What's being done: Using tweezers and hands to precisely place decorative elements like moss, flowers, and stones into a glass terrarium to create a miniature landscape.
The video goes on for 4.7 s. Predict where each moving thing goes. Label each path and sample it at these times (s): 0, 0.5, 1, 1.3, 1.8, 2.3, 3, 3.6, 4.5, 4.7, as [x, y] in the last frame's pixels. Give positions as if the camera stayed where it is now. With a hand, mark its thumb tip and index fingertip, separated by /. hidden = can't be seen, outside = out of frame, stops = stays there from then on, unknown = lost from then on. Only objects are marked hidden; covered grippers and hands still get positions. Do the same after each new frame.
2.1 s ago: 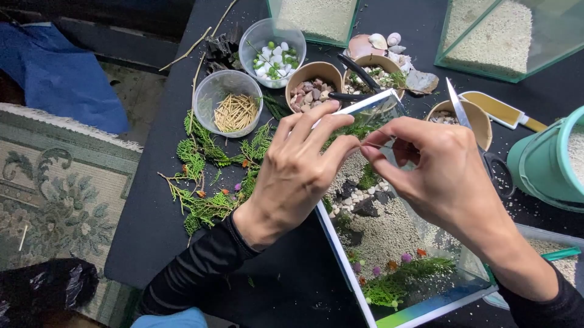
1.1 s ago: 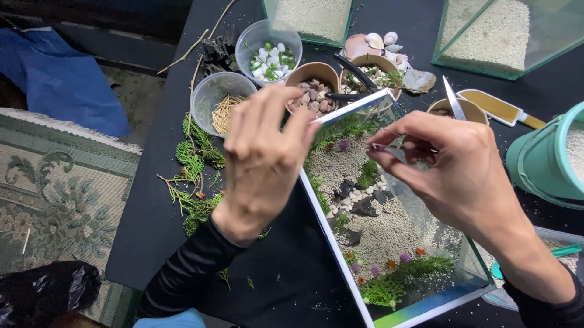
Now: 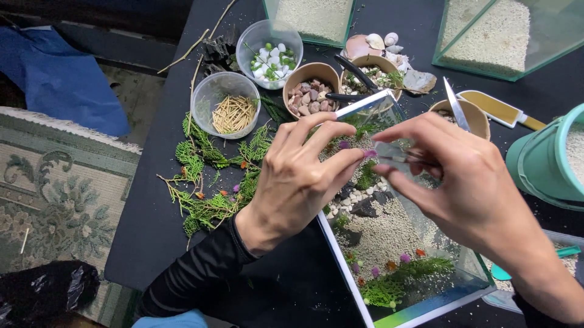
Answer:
metal tweezers: [406, 159] [419, 178] [417, 178] [417, 178] [374, 175] hidden hidden hidden hidden hidden
small purple flower: [370, 154] [370, 156] [370, 156] [370, 156] [335, 159] hidden hidden hidden hidden hidden
left hand: [362, 158]/[359, 150] [363, 162]/[360, 153] [361, 162]/[362, 151] [361, 162]/[362, 151] [329, 139]/[326, 119] [323, 140]/[327, 119] [325, 138]/[329, 123] stops
right hand: [379, 173]/[379, 143] [409, 189]/[400, 166] [404, 186]/[396, 165] [402, 184]/[393, 166] [363, 179]/[359, 175] [360, 152]/[363, 173] [347, 148]/[355, 161] stops

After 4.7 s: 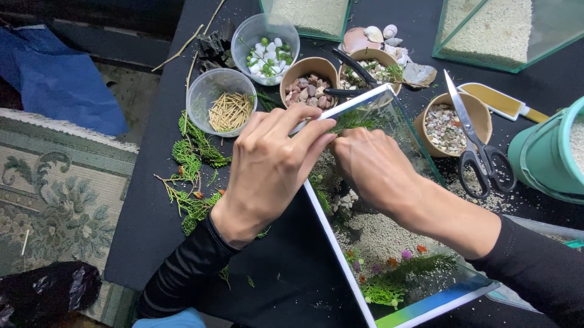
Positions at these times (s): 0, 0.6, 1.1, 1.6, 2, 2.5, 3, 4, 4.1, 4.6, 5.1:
metal tweezers: hidden hidden hidden hidden [368, 155] [404, 160] [413, 165] [384, 142] [383, 142] [357, 129] [395, 122]
small purple flower: hidden [343, 141] [343, 141] [342, 140] [344, 142] [364, 141] [363, 139] [361, 142] [359, 139] [347, 129] [381, 116]
left hand: [328, 135]/[329, 121] [332, 136]/[328, 121] [332, 137]/[330, 121] [333, 138]/[329, 122] [336, 140]/[332, 122] [347, 153]/[343, 138] [347, 150]/[343, 139] [347, 147]/[343, 135] [350, 148]/[342, 136] [348, 135]/[329, 129] [275, 107]/[274, 79]
right hand: [346, 148]/[355, 162] [378, 161]/[385, 170] [390, 159]/[379, 153] [367, 150]/[374, 160] [376, 165]/[363, 153] [406, 176]/[392, 153] [412, 180]/[395, 157] [362, 152]/[364, 140] [361, 153]/[364, 140] [349, 139]/[360, 135] [373, 130]/[371, 111]

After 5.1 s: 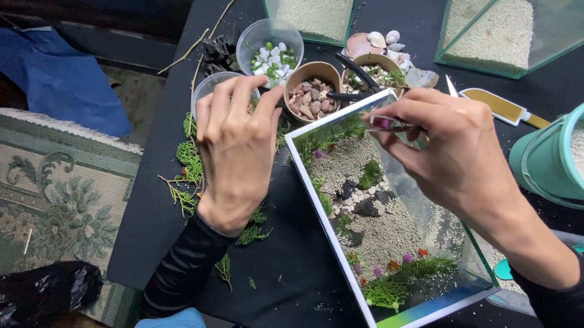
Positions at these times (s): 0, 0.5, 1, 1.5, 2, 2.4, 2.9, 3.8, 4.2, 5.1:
metal tweezers: [397, 128] [408, 154] [405, 161] [431, 171] [424, 183] [420, 182] hidden hidden [415, 158] [415, 176]
small purple flower: [383, 121] [379, 155] [372, 160] [371, 158] [372, 161] [370, 160] [349, 165] [349, 163] [366, 143] [373, 157]
left hand: [279, 111]/[278, 84] [355, 147]/[353, 136] [366, 167]/[364, 149] [369, 163]/[357, 154] [373, 167]/[359, 159] [368, 166]/[361, 155] [341, 146]/[333, 128] [342, 152]/[337, 133] [366, 156]/[345, 128] [361, 158]/[371, 149]
right hand: [375, 135]/[373, 117] [379, 167]/[382, 148] [382, 172]/[377, 155] [416, 179]/[411, 157] [410, 193]/[402, 172] [408, 188]/[400, 171] [390, 167]/[394, 182] [380, 170]/[386, 174] [403, 171]/[395, 152] [401, 184]/[394, 167]

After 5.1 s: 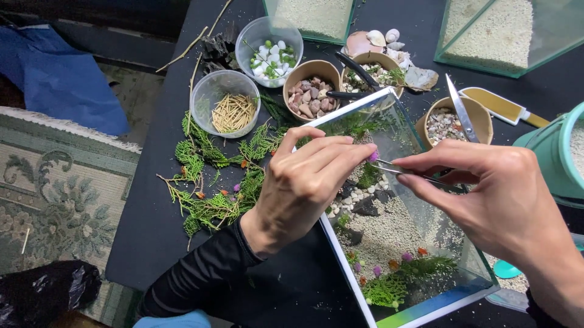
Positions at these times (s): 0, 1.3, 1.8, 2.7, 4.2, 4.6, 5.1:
metal tweezers: [415, 175] hidden hidden hidden [437, 156] [449, 200] [461, 248]
small purple flower: [373, 156] [350, 143] [347, 142] [345, 142] [386, 159] stops
white-rimmed glass terrarium: [388, 213] [388, 213] [388, 213] [388, 213] [388, 213] [394, 211] [379, 224]
left hand: [361, 157]/[372, 148] [334, 138]/[334, 111] [335, 141]/[334, 115] [335, 141]/[335, 115] [333, 140]/[327, 111] [317, 138]/[312, 118] [331, 112]/[326, 126]
right hand: [401, 183]/[395, 166] [394, 158]/[391, 171] [389, 157]/[379, 165] [378, 153]/[375, 165] [455, 164]/[440, 137] [451, 227]/[441, 189] [427, 274]/[452, 194]

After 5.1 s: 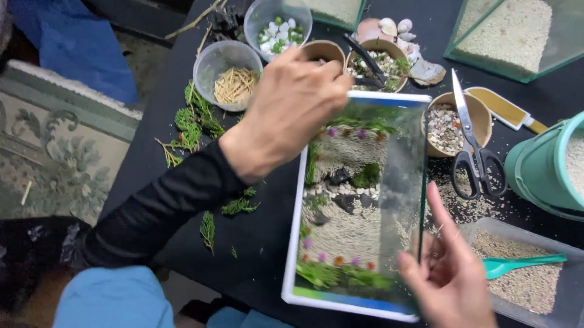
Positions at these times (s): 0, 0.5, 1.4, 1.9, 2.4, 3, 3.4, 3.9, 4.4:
metal tweezers: [436, 235] [423, 279] [417, 281] [457, 278] [442, 215] [419, 120] [418, 129] [443, 109] [467, 89]
left hand: [327, 89]/[320, 101] [333, 93]/[333, 68] [225, 158]/[217, 155] [214, 143]/[217, 126] [308, 97]/[309, 86] [364, 121]/[372, 99] [368, 107]/[373, 89] [379, 99]/[370, 97] [354, 99]/[375, 89]
right hand: [399, 257]/[435, 183] [376, 272]/[451, 223] [367, 283]/[429, 229] [412, 272]/[471, 222] [424, 191]/[427, 146] [371, 126]/[371, 118] [374, 120]/[376, 106] [396, 104]/[395, 114] [427, 91]/[430, 62]

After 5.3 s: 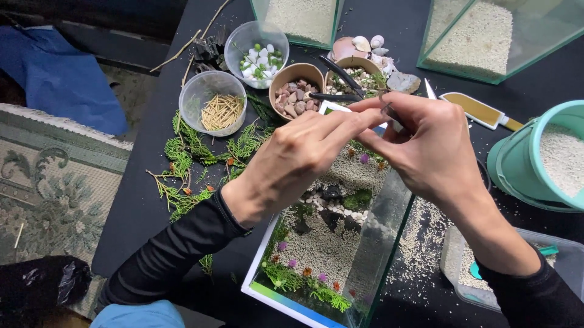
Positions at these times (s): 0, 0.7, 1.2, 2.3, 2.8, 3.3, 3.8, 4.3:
metal tweezers: [394, 115] [405, 137] [406, 172] [418, 156] [396, 170] [391, 170] [389, 168] [387, 165]
small purple flower: hidden [360, 139] [352, 156] stops
left hand: [342, 136]/[376, 109] [357, 161]/[343, 136] [353, 163]/[350, 143] [347, 153]/[339, 141] [347, 155]/[343, 143] [346, 157]/[345, 143] [345, 156]/[341, 144] [347, 157]/[343, 139]
right hand: [351, 131]/[352, 117] [361, 148]/[356, 135] [352, 165]/[355, 153] [417, 171]/[419, 145] [387, 179]/[382, 156] [382, 177]/[375, 156] stops

